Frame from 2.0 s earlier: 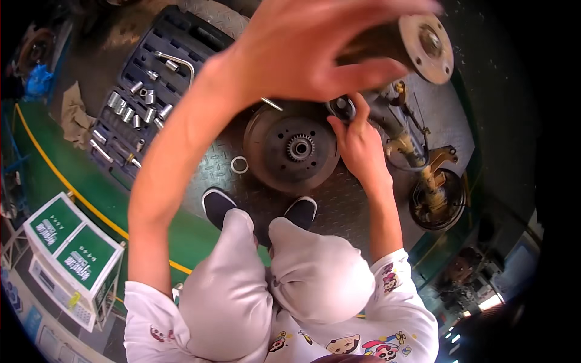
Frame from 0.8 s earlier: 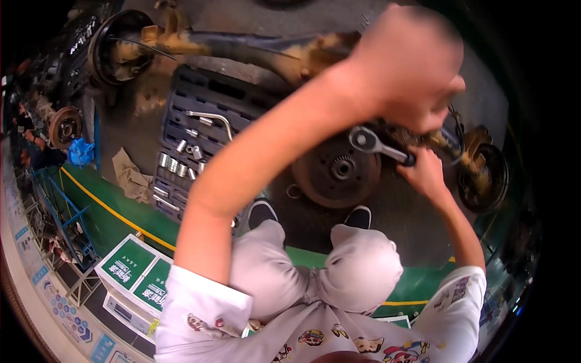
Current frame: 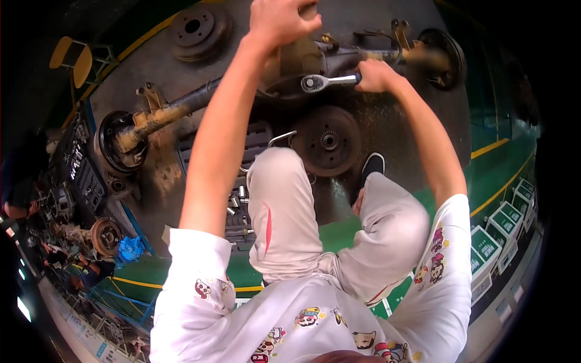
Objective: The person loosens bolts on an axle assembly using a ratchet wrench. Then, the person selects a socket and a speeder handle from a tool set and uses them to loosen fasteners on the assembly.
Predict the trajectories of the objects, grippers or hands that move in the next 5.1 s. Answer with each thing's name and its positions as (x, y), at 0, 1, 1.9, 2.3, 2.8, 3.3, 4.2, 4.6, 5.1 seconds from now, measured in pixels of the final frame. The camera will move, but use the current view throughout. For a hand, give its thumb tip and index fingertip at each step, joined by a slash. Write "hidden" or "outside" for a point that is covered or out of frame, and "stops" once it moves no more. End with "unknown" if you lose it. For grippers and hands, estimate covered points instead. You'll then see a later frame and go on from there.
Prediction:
chrome ratchet wrench with dark grip: (334, 81) (332, 76) (332, 87) (332, 80) (334, 76) (337, 73) (346, 70) (347, 77) (360, 82)
left hand: (319, 16)/outside (308, 12)/outside (314, 12)/outside (310, 9)/outside (310, 3)/outside (314, 4)/outside outside outside (325, 10)/(319, 3)
right hand: (359, 88)/(358, 75) (354, 82)/(353, 72) (360, 84)/(359, 77) (356, 82)/(359, 76) (360, 78)/(359, 68) (357, 75)/(356, 68) (360, 63)/(358, 54) (365, 73)/(363, 64) (375, 76)/(370, 64)

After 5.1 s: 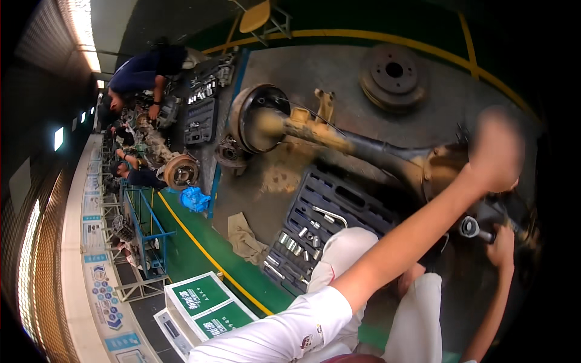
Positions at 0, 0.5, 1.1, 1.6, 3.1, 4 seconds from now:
chrome ratchet wrench with dark grip: (479, 233) (481, 225) (482, 234) (476, 223) (476, 282) (452, 269)
left hand: (510, 167)/(510, 154) (506, 157)/(505, 148) (513, 167)/(512, 157) (518, 159)/(512, 151) (517, 157)/(514, 145) (513, 155)/(511, 140)
right hand: (492, 238)/(497, 224) (490, 237)/(494, 222) (490, 242)/(494, 229) (494, 232)/(499, 222) (445, 296)/(454, 288) (444, 269)/(446, 273)

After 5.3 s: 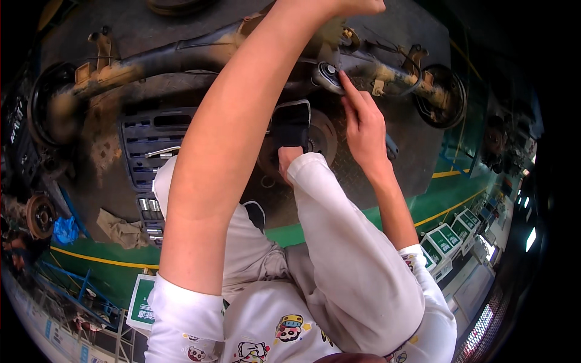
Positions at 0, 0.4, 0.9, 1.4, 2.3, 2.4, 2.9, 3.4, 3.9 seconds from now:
chrome ratchet wrench with dark grip: (345, 93) (346, 94) (353, 84) (352, 108) (346, 85) (346, 85) (344, 74) (340, 100) (332, 119)
right hand: (346, 102)/(342, 74) (352, 105)/(335, 77) (343, 84)/(340, 67) (349, 96)/(332, 99) (334, 71)/(332, 84) (333, 70)/(332, 83) (331, 71)/(340, 82) (338, 117)/(331, 113) (323, 162)/(328, 147)

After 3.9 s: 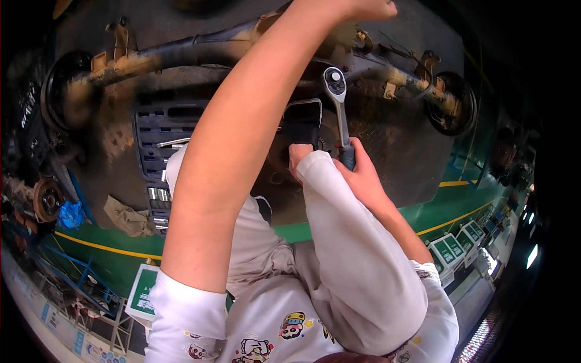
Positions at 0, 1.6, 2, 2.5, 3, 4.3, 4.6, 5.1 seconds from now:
chrome ratchet wrench with dark grip: (342, 120) (334, 98) (340, 100) (348, 101) (348, 101) (345, 111) (358, 111) (384, 111)
left hand: (387, 1)/outside outside (373, 1)/outside outside (382, 4)/outside outside (352, 6)/(335, 0) outside
right hand: (332, 161)/(338, 147) (351, 128)/(357, 124) (354, 129)/(358, 124) (361, 124)/(364, 118) (362, 124)/(365, 118) (356, 148)/(359, 124) (367, 143)/(368, 122) (372, 146)/(380, 132)

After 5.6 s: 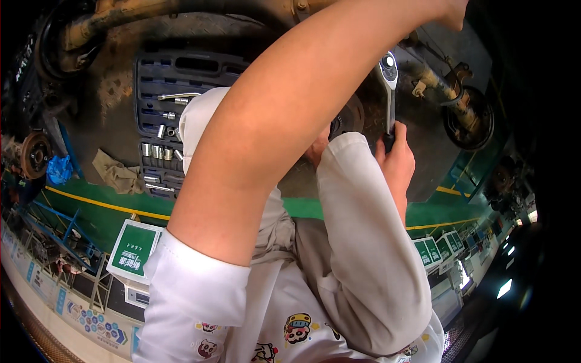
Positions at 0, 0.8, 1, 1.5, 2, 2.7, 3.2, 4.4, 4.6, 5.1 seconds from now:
chrome ratchet wrench with dark grip: (390, 103) (390, 98) (389, 99) (383, 103) (376, 87) (367, 83) (365, 80) (364, 72) stops
left hand: (448, 7)/outside (444, 4)/outside (441, 3)/outside (437, 6)/outside (443, 5)/outside (435, 3)/outside (442, 4)/outside outside stops
right hand: (381, 139)/(391, 125) (394, 130)/(398, 116) (393, 133)/(396, 114) (388, 132)/(393, 111) (386, 114)/(394, 108) (379, 105)/(382, 110) (378, 106)/(383, 110) (376, 97)/(381, 100) stops

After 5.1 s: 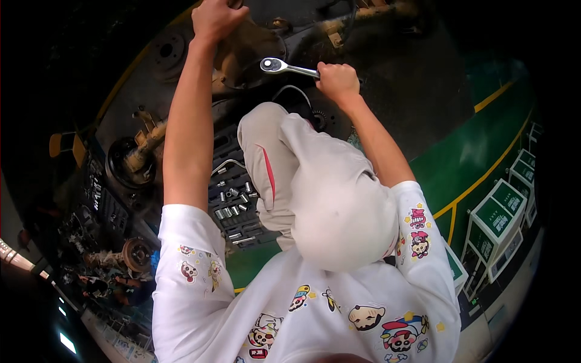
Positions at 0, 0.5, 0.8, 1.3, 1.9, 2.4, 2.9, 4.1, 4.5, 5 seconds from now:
chrome ratchet wrench with dark grip: (298, 70) (298, 72) (295, 74) (308, 79) (307, 93) (301, 94) (400, 125) (378, 131) (380, 126) (384, 123)
chrome deep socket: hidden hidden hidden hidden hidden hidden (431, 64) (354, 118) (361, 107) (366, 104)
left hand: (243, 3)/outside (243, 6)/outside (242, 10)/outside (253, 10)/outside (251, 8)/outside (251, 7)/outside (251, 2)/outside outside outside outside
right hand: (321, 77)/(325, 74) (320, 80)/(325, 77) (318, 78)/(322, 76) (323, 101)/(332, 98) (325, 124)/(329, 120) (312, 131)/(315, 126) (341, 123)/(351, 122) (373, 141)/(380, 141) (374, 143)/(382, 145) (378, 142)/(384, 145)

